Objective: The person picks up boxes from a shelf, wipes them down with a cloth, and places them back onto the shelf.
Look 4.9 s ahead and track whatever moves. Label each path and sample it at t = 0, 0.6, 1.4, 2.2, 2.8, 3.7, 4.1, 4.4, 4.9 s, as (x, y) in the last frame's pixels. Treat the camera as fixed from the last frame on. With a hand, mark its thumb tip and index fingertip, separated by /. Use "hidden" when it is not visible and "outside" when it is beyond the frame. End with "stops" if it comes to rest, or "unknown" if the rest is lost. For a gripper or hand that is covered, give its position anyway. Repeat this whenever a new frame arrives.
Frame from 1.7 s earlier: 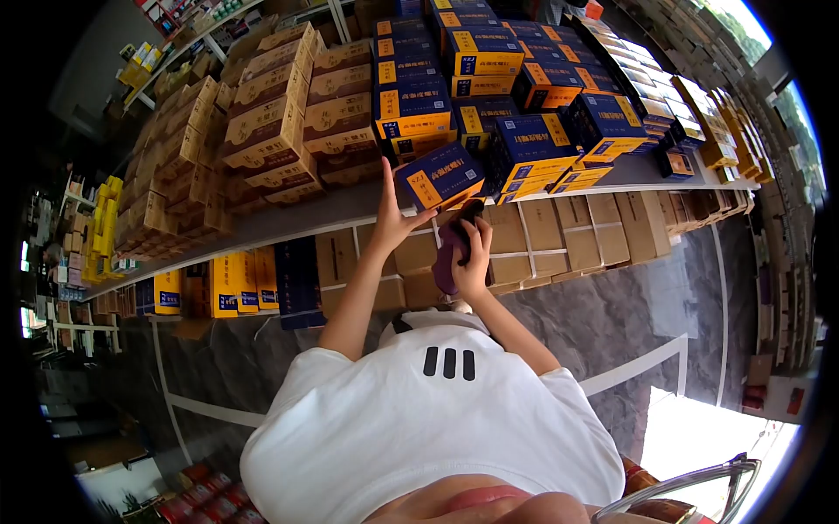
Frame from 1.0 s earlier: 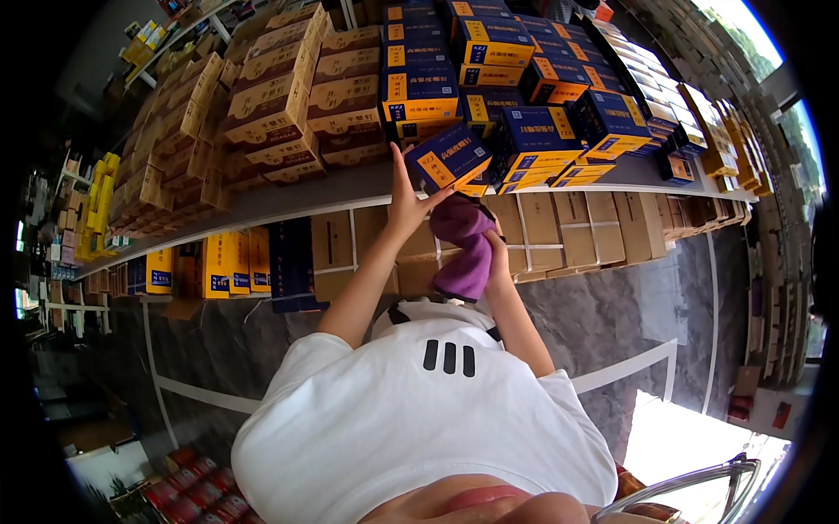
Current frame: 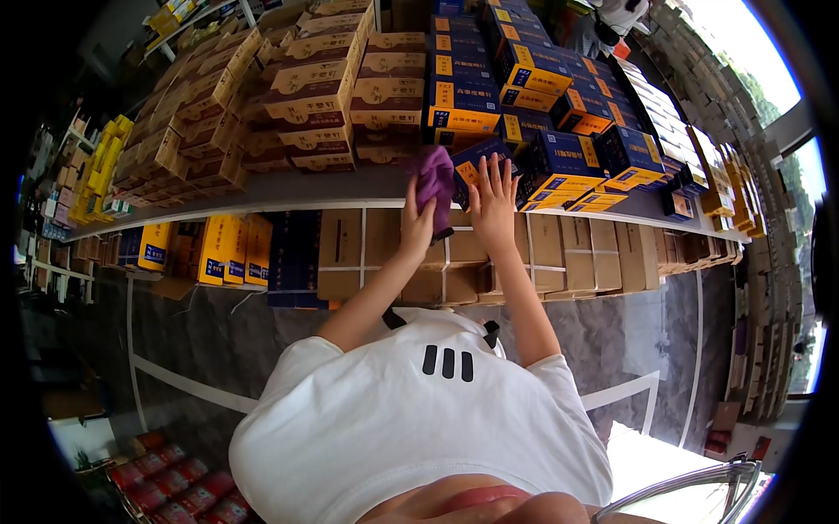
purple cloth: (435, 186) (424, 181) (508, 243) (518, 252) (517, 247) (507, 206) (478, 205) (470, 220) (497, 254)
blue and orange screw box: (482, 169) (479, 168) (484, 170) (477, 169) (464, 174) (462, 185) (424, 215) (427, 229) (453, 176)
left hand: (433, 197)/(416, 175) (418, 186)/(416, 166) (485, 247)/(478, 204) (455, 193)/(421, 178) (438, 170)/(436, 180) (446, 177)/(450, 183) (406, 197)/(421, 196) (413, 208)/(429, 208) (438, 174)/(432, 177)
right hand: (472, 185)/(483, 159) (457, 193)/(481, 162) (519, 246)/(509, 229) (534, 250)/(528, 237) (523, 241)/(526, 229) (506, 235)/(517, 208) (489, 230)/(493, 200) (482, 255)/(479, 221) (505, 258)/(509, 239)

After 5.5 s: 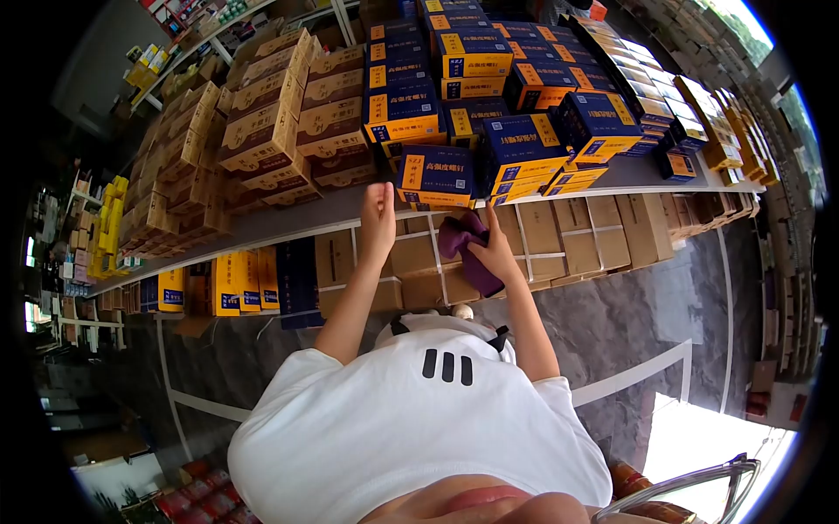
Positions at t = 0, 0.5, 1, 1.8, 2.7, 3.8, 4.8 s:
purple cloth: (468, 249) (458, 247) (394, 257) (463, 264) (491, 271) (495, 275) (490, 249)
blue and orange screw box: (435, 176) (437, 174) (346, 195) (327, 198) stops
blue and orange screw box: (439, 206) (419, 197) (343, 213) (338, 225) stops
blue and yellow screw box: (475, 121) (475, 121) (475, 121) (475, 121) (483, 117) (482, 105) (416, 193)
left hand: (395, 184)/(397, 194) (414, 188)/(411, 176) (353, 222)/(336, 211) (441, 165)/(445, 162) (456, 126)/(459, 139) (457, 120)/(458, 130) (381, 218)/(396, 215)
right hand: (471, 243)/(490, 202) (459, 243)/(469, 195) (390, 256)/(386, 204) (469, 265)/(483, 220) (494, 274)/(515, 234) (499, 279)/(517, 242) (497, 251)/(500, 220)

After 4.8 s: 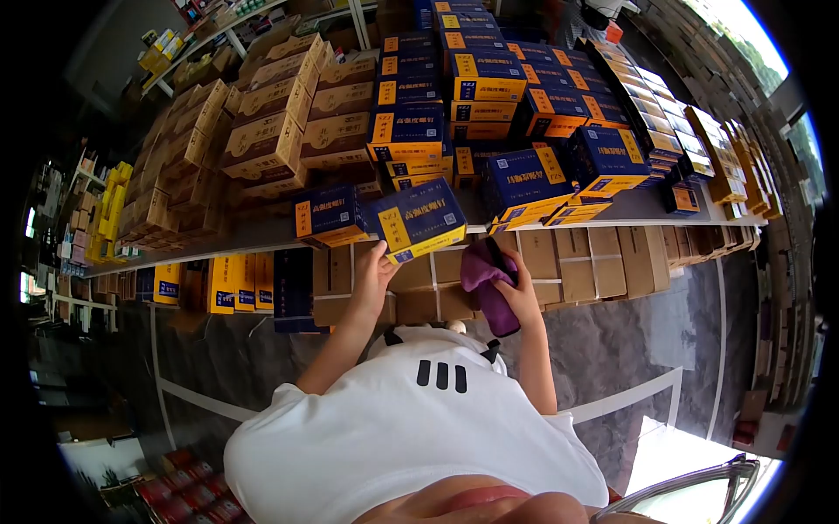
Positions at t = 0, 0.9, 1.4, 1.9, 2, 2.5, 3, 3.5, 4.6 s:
purple cloth: (486, 279) (400, 200) (423, 202) (435, 199) (437, 199) (451, 202) (454, 199) (447, 208) (411, 248)
blue and yellow screw box: (417, 219) (429, 203) (412, 214) (406, 216) (401, 218) (405, 219) (409, 217) (409, 215) (420, 209)
left hand: (380, 242)/(396, 238) (408, 251)/(370, 226) (417, 243)/(381, 209) (415, 243)/(377, 209) (415, 244)/(376, 208) (417, 245)/(376, 212) stops
right hand: (493, 281)/(499, 251) (394, 231)/(379, 210) (413, 222)/(412, 212) (428, 195)/(430, 194) (411, 207)/(412, 206) (417, 201)/(418, 200) (423, 206)/(425, 199) (424, 221)/(424, 215) (421, 245)/(413, 224)

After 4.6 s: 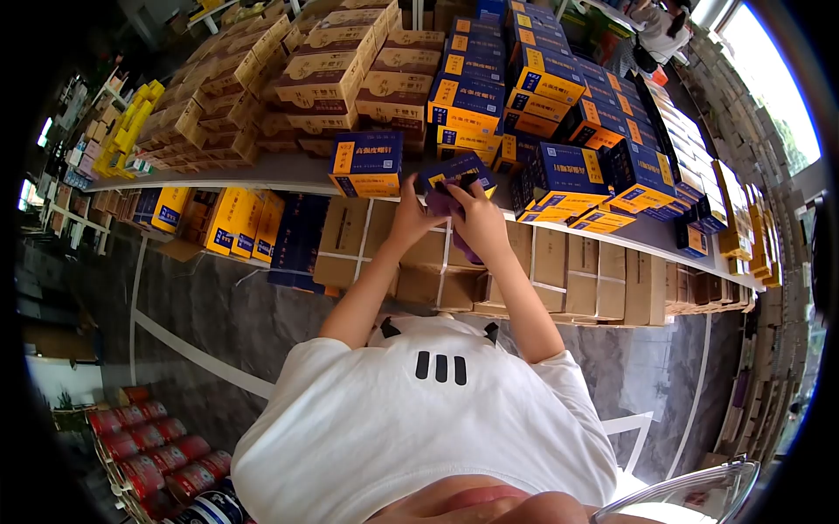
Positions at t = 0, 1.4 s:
left hand: (449, 216)/(418, 176) (435, 193)/(423, 175)
right hand: (458, 209)/(456, 186) (451, 236)/(455, 217)

